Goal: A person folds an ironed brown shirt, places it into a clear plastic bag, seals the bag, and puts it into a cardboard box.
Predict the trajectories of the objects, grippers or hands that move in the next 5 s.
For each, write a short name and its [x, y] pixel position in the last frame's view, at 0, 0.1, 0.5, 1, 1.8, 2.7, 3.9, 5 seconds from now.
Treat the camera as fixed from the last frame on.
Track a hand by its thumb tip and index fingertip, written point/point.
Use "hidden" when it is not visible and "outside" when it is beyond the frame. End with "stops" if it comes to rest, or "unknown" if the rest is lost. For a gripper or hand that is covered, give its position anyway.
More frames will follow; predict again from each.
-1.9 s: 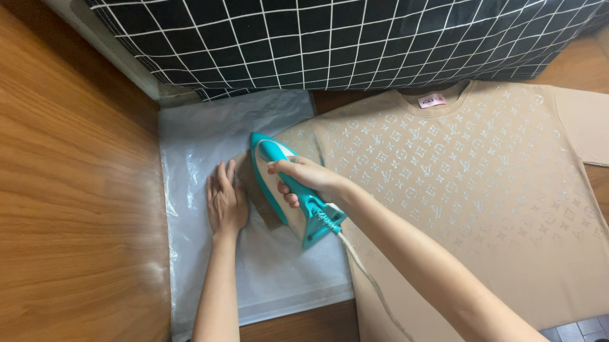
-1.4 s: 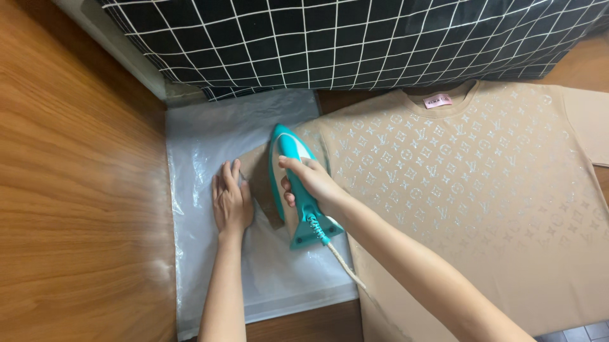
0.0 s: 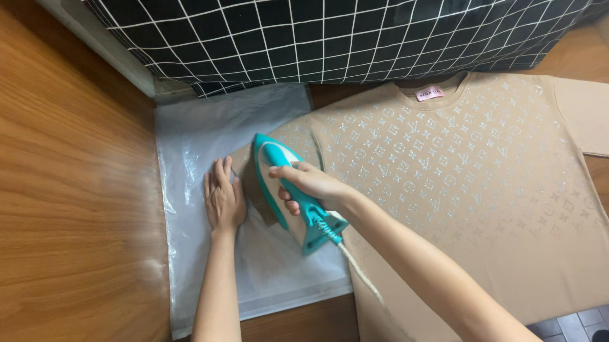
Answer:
teal and white iron: [294, 193] [288, 198] [295, 180] [283, 194] [285, 190] [378, 214] [390, 192] outside
left hand: [235, 180]/[222, 159] [236, 181]/[223, 159] [235, 181]/[221, 159] [235, 180]/[222, 158] [233, 180]/[222, 159] [307, 171]/[300, 150] [309, 169]/[298, 148] [333, 163]/[315, 143]
right hand: [268, 169]/[273, 181] [265, 183]/[268, 193] [278, 148]/[279, 161] [260, 174]/[265, 184] [259, 170]/[265, 180] [375, 207]/[374, 208] [381, 174]/[381, 179] outside

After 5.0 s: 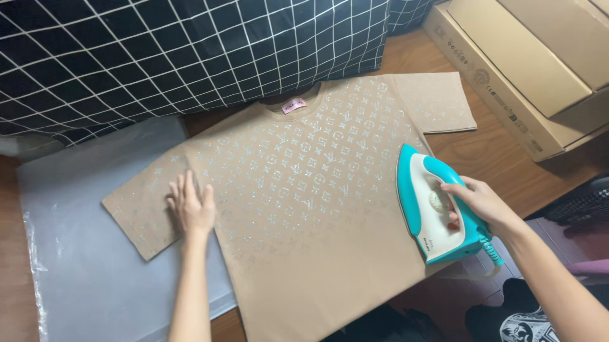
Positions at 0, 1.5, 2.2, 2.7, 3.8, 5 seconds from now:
teal and white iron: [438, 209] [536, 155] [507, 162] [507, 162] [507, 162] [549, 184]
brown patterned T-shirt: [319, 195] [319, 195] [335, 197] [334, 197] [325, 184] [326, 193]
left hand: [207, 187]/[189, 171] [279, 212]/[267, 195] [226, 258]/[223, 265] [226, 242]/[216, 261] [261, 207]/[244, 186] [273, 225]/[258, 205]
right hand: [441, 183]/[444, 191] [534, 169]/[547, 163] [432, 182]/[439, 172] [430, 164]/[423, 167] [380, 159]/[379, 140] [567, 183]/[603, 191]

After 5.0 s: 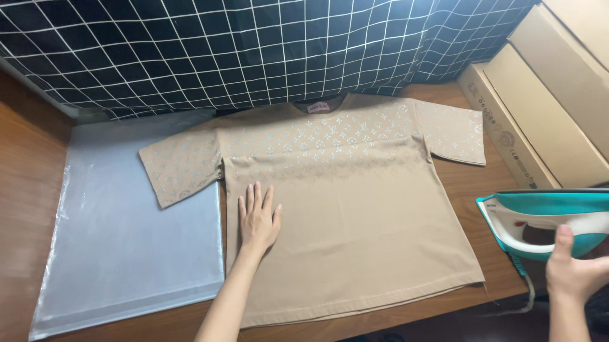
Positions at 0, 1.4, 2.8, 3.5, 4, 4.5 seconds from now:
teal and white iron: [547, 224] [278, 216] [284, 224] [293, 235] [290, 220] [299, 259]
left hand: [279, 207]/[270, 187] [210, 184]/[225, 184] [220, 192]/[225, 185] [220, 193]/[224, 184] [219, 193]/[224, 184] [225, 190]/[224, 185]
right hand: [566, 227]/[602, 242] [261, 206]/[273, 207] [267, 219]/[280, 219] [285, 235]/[294, 228] [281, 217]/[289, 217] [316, 265]/[309, 252]

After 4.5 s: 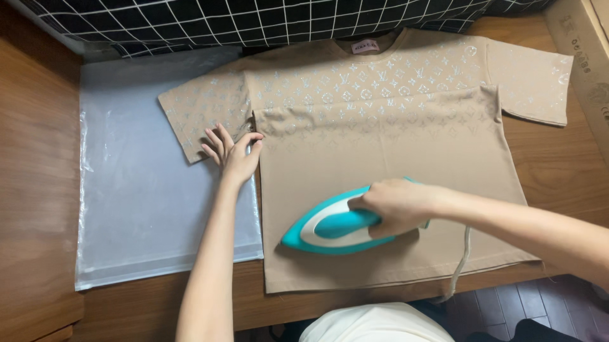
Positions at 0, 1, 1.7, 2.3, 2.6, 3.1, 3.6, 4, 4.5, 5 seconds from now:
teal and white iron: [350, 222] [380, 230] [397, 162] [416, 195] [410, 148] [438, 228] [444, 149] [459, 185] [475, 182] [474, 156]
left hand: [261, 141]/[259, 135] [302, 154]/[302, 132] [299, 156]/[296, 134] [300, 153]/[298, 134] [334, 154]/[338, 138] [339, 154]/[339, 137] [341, 158]/[341, 139] [336, 158]/[340, 137] [352, 156]/[346, 131] [352, 156]/[347, 132]
right hand: [374, 232]/[363, 216] [402, 249]/[381, 230] [413, 167]/[407, 157] [438, 209]/[425, 194] [426, 146]/[421, 136] [463, 253]/[447, 236] [464, 151]/[454, 140] [485, 201]/[463, 179] [507, 192]/[484, 177] [505, 162]/[499, 151]

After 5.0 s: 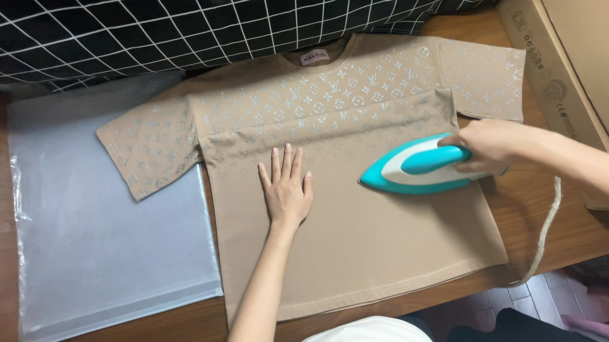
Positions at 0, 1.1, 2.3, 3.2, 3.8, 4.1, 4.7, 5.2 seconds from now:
teal and white iron: [430, 163] [320, 241] [329, 263] [410, 248] [441, 205] [438, 211] [268, 213] [265, 241]
left hand: [308, 174]/[299, 149] [259, 198]/[245, 175] [259, 196]/[240, 174] [260, 196]/[241, 175] [259, 197]/[241, 175] [258, 196]/[240, 174] [185, 168]/[205, 157] [207, 168]/[210, 155]
right hand: [459, 169]/[454, 157] [303, 229]/[318, 241] [316, 255]/[321, 257] [412, 232]/[407, 231] [449, 173]/[443, 181] [454, 176]/[442, 184] [260, 210]/[269, 212] [275, 260]/[285, 259]

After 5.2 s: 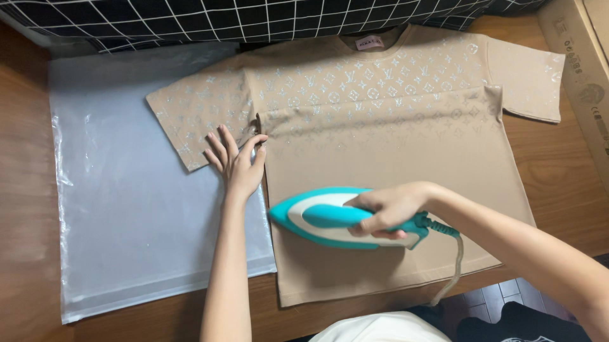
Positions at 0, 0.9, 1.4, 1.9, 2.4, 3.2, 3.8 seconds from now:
teal and white iron: [344, 219] [513, 229] [478, 214] [339, 194] [359, 248] [408, 200] [503, 201]
right hand: [358, 237]/[365, 237] [524, 217]/[527, 227] [487, 190]/[477, 195] [333, 190]/[336, 191] [374, 272]/[375, 269] [406, 190]/[406, 196] [516, 177]/[506, 185]

